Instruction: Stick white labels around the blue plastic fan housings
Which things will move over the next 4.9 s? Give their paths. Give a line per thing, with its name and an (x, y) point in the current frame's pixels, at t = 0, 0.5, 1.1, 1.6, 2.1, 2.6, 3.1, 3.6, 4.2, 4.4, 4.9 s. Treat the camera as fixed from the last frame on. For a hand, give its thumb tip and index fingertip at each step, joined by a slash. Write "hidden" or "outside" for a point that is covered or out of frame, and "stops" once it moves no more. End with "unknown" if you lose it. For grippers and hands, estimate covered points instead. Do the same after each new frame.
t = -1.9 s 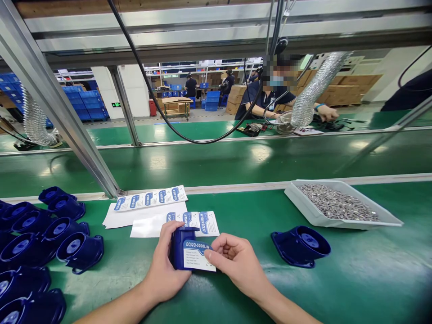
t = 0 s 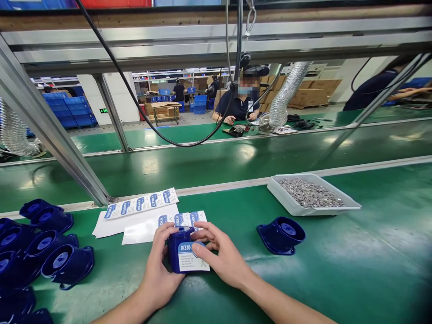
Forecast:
blue plastic fan housing: (182, 249) (184, 253) (186, 253) (186, 254) (177, 238) (184, 239) (183, 248) (184, 254) stops
white and blue label: (194, 257) (198, 261) (197, 259) (198, 261) (181, 240) (188, 238) (188, 247) (190, 258) (190, 257) stops
left hand: (188, 260)/(178, 232) (188, 262)/(187, 237) (181, 264)/(186, 236) (185, 262)/(190, 240) (186, 251)/(164, 224) (181, 256)/(168, 225) (177, 260)/(180, 234) (184, 264)/(181, 247) (189, 266)/(181, 250) stops
right hand: (191, 244)/(193, 226) (187, 252)/(189, 227) (184, 272)/(188, 228) (186, 273)/(190, 234) (183, 266)/(187, 221) (196, 261)/(187, 227) (194, 269)/(185, 229) (189, 275)/(185, 239) (191, 279)/(185, 240) stops

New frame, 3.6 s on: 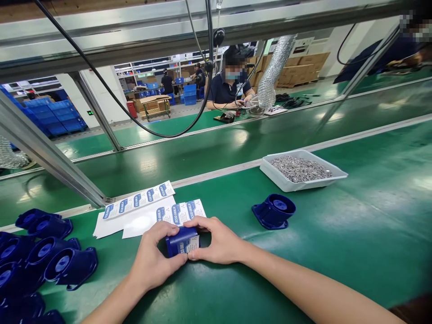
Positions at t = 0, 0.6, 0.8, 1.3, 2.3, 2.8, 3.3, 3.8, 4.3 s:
white and blue label: (189, 245) (188, 245) (188, 245) (187, 242) (188, 242) (188, 239) (188, 247) (187, 247) (187, 253)
left hand: (183, 252)/(179, 236) (188, 252)/(179, 239) (187, 253)/(180, 239) (188, 251)/(181, 239) (190, 251)/(178, 236) (190, 245)/(178, 235) (184, 230)/(180, 233) (177, 223)/(175, 224) (174, 228)/(175, 229)
right hand: (189, 261)/(183, 228) (190, 264)/(183, 229) (191, 266)/(183, 230) (191, 264)/(183, 229) (191, 257)/(183, 229) (191, 252)/(183, 228) (188, 244)/(186, 236) (186, 265)/(183, 234) (181, 247)/(189, 238)

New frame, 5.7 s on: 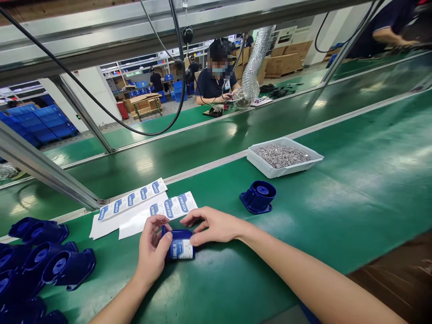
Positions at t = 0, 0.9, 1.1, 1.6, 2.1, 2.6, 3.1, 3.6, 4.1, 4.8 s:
blue plastic fan housing: (178, 244) (172, 225) (170, 226) (168, 230) (192, 195) (230, 187) stops
white and blue label: (182, 249) (178, 231) (175, 234) (174, 240) (191, 195) (209, 192) (223, 189) stops
blue plastic fan housing: (69, 268) (69, 268) (69, 268) (69, 268) (69, 268) (69, 268) (69, 268) (69, 268) (121, 249) (182, 227)
white and blue label: (158, 211) (158, 211) (158, 211) (158, 211) (158, 211) (158, 211) (177, 232) (170, 217) (177, 180) (179, 183)
white label backing sheet: (158, 215) (158, 215) (158, 215) (158, 215) (158, 215) (162, 216) (177, 230) (140, 216) stops
left hand: (168, 229)/(165, 220) (163, 229)/(162, 217) (164, 227)/(163, 217) (171, 229)/(164, 217) (163, 224)/(148, 202) (157, 222)/(152, 201) (162, 228)/(170, 211) (119, 228)/(127, 209) (102, 279)/(132, 236) (182, 242)/(172, 228)
right hand: (190, 252)/(179, 225) (178, 236)/(173, 209) (184, 233)/(173, 216) (178, 241)/(172, 224) (198, 200)/(197, 183) (207, 193)/(203, 181) (183, 218)/(179, 223) (183, 216)/(176, 215) (187, 207)/(184, 183) (182, 226)/(186, 186)

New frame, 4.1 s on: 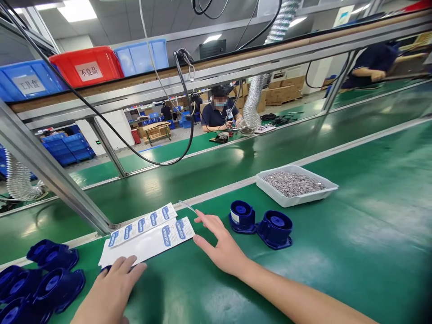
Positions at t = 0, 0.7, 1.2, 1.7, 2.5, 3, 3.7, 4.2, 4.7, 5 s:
blue plastic fan housing: (125, 282) (195, 259) (193, 275) (181, 266) (177, 261) (165, 254) stops
white and blue label: (188, 207) (191, 210) (187, 213) (190, 204) (185, 219) (176, 239) (172, 244) stops
left hand: (108, 315)/(141, 266) (194, 277)/(182, 260) (200, 314)/(179, 244) (201, 295)/(171, 248) (195, 275)/(165, 247) (180, 268)/(161, 241) (183, 270)/(165, 242) stops
right hand: (197, 236)/(195, 211) (194, 257)/(196, 214) (203, 261)/(197, 216) (195, 249)/(199, 213) (191, 271)/(191, 228) (193, 250)/(198, 255) (188, 257)/(196, 263) stops

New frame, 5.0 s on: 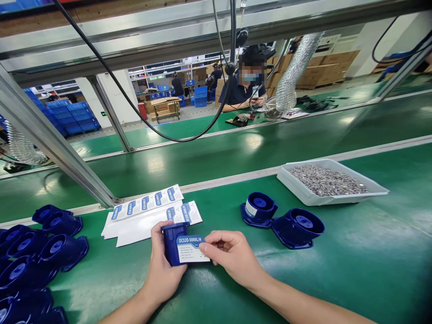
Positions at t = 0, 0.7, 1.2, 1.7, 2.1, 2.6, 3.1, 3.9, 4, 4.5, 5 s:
blue plastic fan housing: (175, 244) (175, 244) (175, 243) (176, 244) (175, 244) (176, 245) (176, 246) (188, 253) (188, 253) (185, 235) (189, 244)
white and blue label: (193, 249) (193, 248) (193, 248) (193, 248) (192, 248) (192, 249) (190, 251) (199, 259) (198, 260) (196, 229) (193, 243)
left hand: (187, 254)/(171, 225) (187, 255)/(170, 225) (188, 255)/(171, 225) (189, 255)/(171, 225) (188, 253)/(171, 224) (189, 253)/(168, 225) (190, 254)/(167, 226) (195, 262)/(181, 234) (193, 264)/(180, 235) (197, 262)/(170, 230) (184, 257)/(181, 227)
right hand: (197, 245)/(203, 252) (197, 245)/(203, 251) (196, 245)/(202, 251) (195, 247)/(201, 249) (195, 246)/(200, 248) (197, 240)/(203, 250) (195, 241)/(198, 249) (188, 264)/(189, 231) (187, 271)/(189, 232) (188, 274)/(196, 214) (197, 270)/(191, 218)

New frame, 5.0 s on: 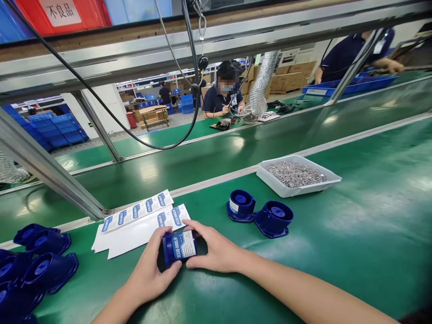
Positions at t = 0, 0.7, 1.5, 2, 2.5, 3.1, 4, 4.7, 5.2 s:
blue plastic fan housing: (180, 246) (178, 255) (177, 255) (177, 254) (176, 255) (178, 256) (179, 260) (179, 264) (178, 266)
white and blue label: (184, 245) (183, 253) (183, 257) (182, 254) (180, 252) (183, 255) (183, 264) (183, 268) (183, 268)
left hand: (175, 260)/(171, 230) (180, 264)/(172, 247) (182, 266)/(176, 253) (182, 262)/(175, 252) (179, 266)/(174, 247) (181, 261)/(175, 257) (173, 247)/(173, 237) (171, 253)/(174, 238) (165, 252)/(172, 232)
right hand: (188, 270)/(181, 220) (183, 274)/(179, 238) (184, 273)/(181, 242) (180, 275)/(181, 244) (183, 275)/(180, 240) (185, 274)/(184, 247) (182, 282)/(179, 251) (176, 254)/(184, 253) (177, 286)/(171, 257)

